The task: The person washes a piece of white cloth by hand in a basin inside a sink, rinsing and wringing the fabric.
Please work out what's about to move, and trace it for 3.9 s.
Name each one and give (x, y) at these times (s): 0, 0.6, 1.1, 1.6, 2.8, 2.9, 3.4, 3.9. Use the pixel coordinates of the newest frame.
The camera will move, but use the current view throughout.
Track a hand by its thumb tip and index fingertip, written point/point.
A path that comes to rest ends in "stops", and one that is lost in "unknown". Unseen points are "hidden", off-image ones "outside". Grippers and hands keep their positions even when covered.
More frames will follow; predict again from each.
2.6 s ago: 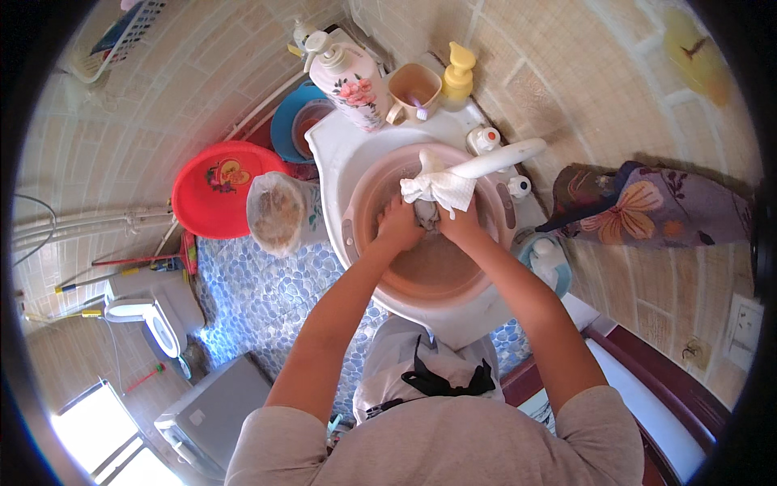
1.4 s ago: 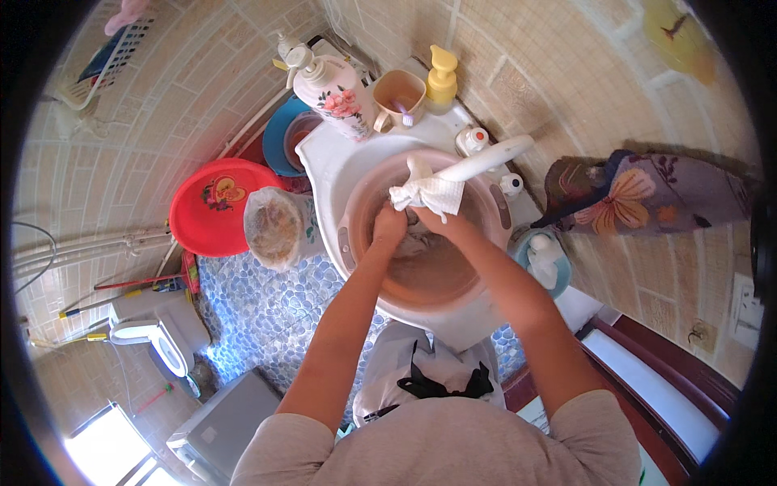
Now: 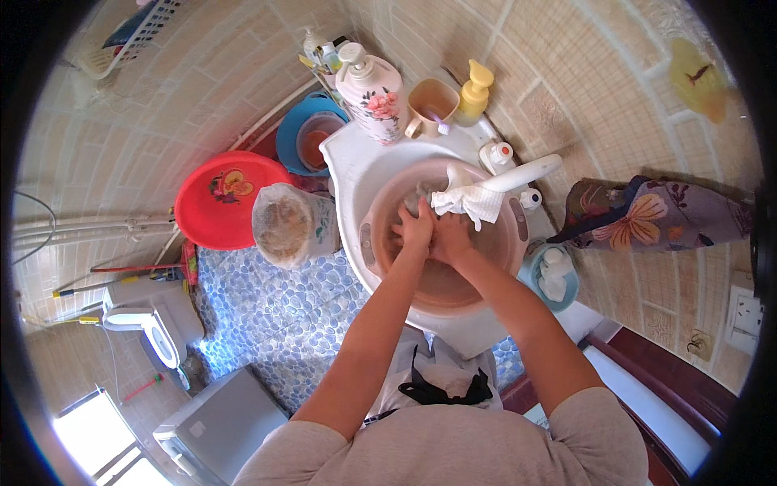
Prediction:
pink plastic basin: (444, 236) (444, 236) (444, 236) (444, 241) (462, 262) (463, 264) (476, 272) (495, 273)
wet white cloth: (422, 209) (435, 219) (436, 240) (454, 253) (437, 245) (437, 246) (443, 251) (447, 256)
left hand: (423, 199)/(399, 204) (423, 197)/(421, 203) (430, 214)/(442, 209) (448, 240)/(448, 231) (443, 247)/(431, 233) (444, 248)/(439, 234) (447, 255)/(447, 252) (448, 258)/(448, 256)
right hand: (422, 249)/(424, 206) (433, 220)/(441, 207) (442, 247)/(447, 210) (487, 273)/(489, 258) (504, 262)/(504, 259) (499, 256)/(498, 256) (469, 263)/(474, 266) (466, 270)/(474, 273)

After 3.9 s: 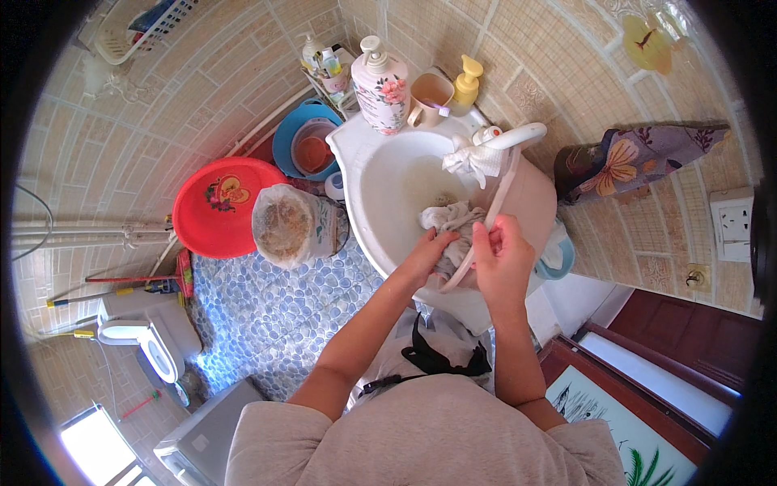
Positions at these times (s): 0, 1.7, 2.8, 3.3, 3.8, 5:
pink plastic basin: (504, 222) (437, 206) (437, 206) (437, 206) (435, 205) (439, 214)
wet white cloth: (452, 231) (453, 219) (429, 209) (439, 216) (432, 223) (438, 243)
left hand: (454, 231)/(453, 232) (450, 231)/(440, 210) (437, 233)/(454, 198) (440, 201)/(428, 189) (426, 217)/(408, 206) (431, 232)/(438, 208)
right hand: (477, 227)/(483, 229) (512, 181)/(521, 173) (516, 292)/(523, 266) (505, 280)/(499, 268) (467, 249)/(483, 233) (440, 239)/(445, 207)

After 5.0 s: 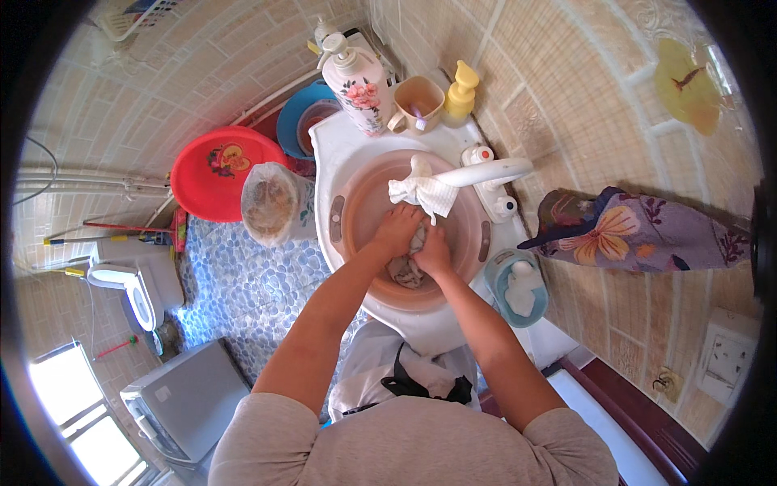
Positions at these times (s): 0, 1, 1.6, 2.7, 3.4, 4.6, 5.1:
wet white cloth: (410, 255) (410, 235) (407, 258) (399, 254) (405, 261) (417, 268) (420, 259)
left hand: (406, 243)/(419, 219) (382, 267)/(389, 252) (409, 220)/(403, 224) (400, 217)/(389, 207) (405, 209)/(397, 204) (407, 218)/(397, 203) (415, 201)/(403, 193)
right hand: (414, 251)/(427, 219) (416, 270)/(402, 244) (420, 216)/(426, 210) (404, 225)/(418, 212) (413, 219)/(416, 227) (415, 211)/(425, 200) (425, 202)/(428, 205)

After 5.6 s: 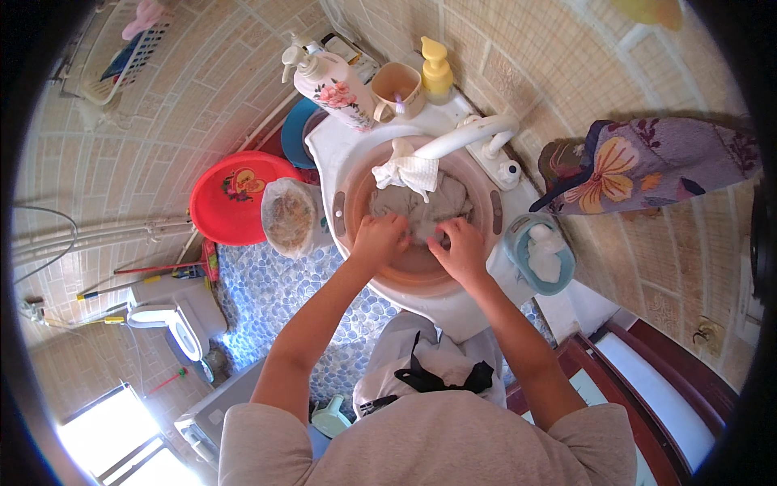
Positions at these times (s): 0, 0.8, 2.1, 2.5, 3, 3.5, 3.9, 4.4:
wet white cloth: (420, 211) (426, 240) (412, 208) (441, 225) (411, 199) (420, 203) (422, 211) (416, 205)
left hand: (406, 235)/(403, 223) (418, 201)/(407, 192) (346, 237)/(347, 200) (432, 221)/(421, 203) (371, 192)/(372, 169) (394, 202)/(404, 202) (408, 218)/(413, 203) (385, 207)/(381, 177)
right hand: (432, 241)/(440, 227) (425, 196)/(429, 196) (486, 199)/(482, 181) (456, 206)/(445, 190) (439, 158)/(427, 155) (438, 178)/(435, 162) (469, 163)/(460, 154) (465, 199)/(462, 175)

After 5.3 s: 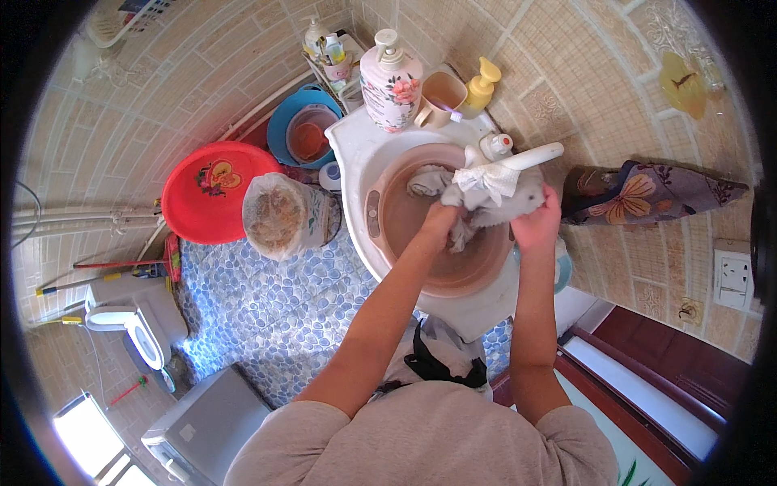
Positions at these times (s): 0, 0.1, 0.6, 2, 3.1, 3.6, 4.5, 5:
wet white cloth: (494, 204) (488, 206) (456, 222) (464, 208) (446, 202) (432, 196) (432, 191) (320, 178)
left hand: (471, 212)/(471, 204) (455, 197)/(460, 184) (441, 194)/(455, 193) (454, 188)/(457, 174) (422, 166)/(441, 159) (410, 178)/(439, 176) (423, 161)/(428, 161) (285, 167)/(304, 158)
right hand: (542, 187)/(531, 168) (522, 210)/(514, 188) (490, 199)/(477, 187) (451, 212)/(479, 189) (448, 232)/(450, 202) (414, 211)/(430, 201) (446, 219)/(459, 192) (465, 226)/(472, 210)

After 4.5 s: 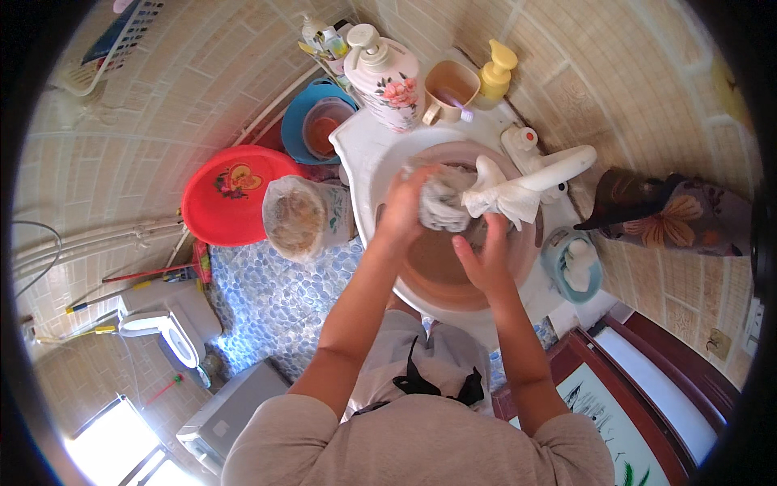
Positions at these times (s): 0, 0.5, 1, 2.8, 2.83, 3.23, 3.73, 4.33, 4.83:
wet white cloth: (443, 200) (327, 189) (340, 237) (592, 173) (590, 171) (585, 172) (579, 166) stops
wet white cloth: (454, 174) (454, 174) (447, 189) (488, 242) (489, 242) (494, 240) (501, 252) (452, 204) (462, 202)
left hand: (432, 167)/(438, 166) (288, 181)/(308, 168) (323, 208)/(336, 209) (606, 182)/(612, 118) (599, 177)/(608, 114) (576, 191)/(585, 123) (599, 198)/(598, 95) (419, 167)/(450, 163) (445, 170)/(474, 176)
right hand: (459, 234)/(472, 203) (486, 232)/(493, 213) (437, 187)/(465, 177) (505, 221)/(518, 206) (506, 220)/(519, 205) (512, 217)/(523, 203) (515, 218)/(528, 204) (477, 211)/(494, 189) (450, 207)/(474, 187)

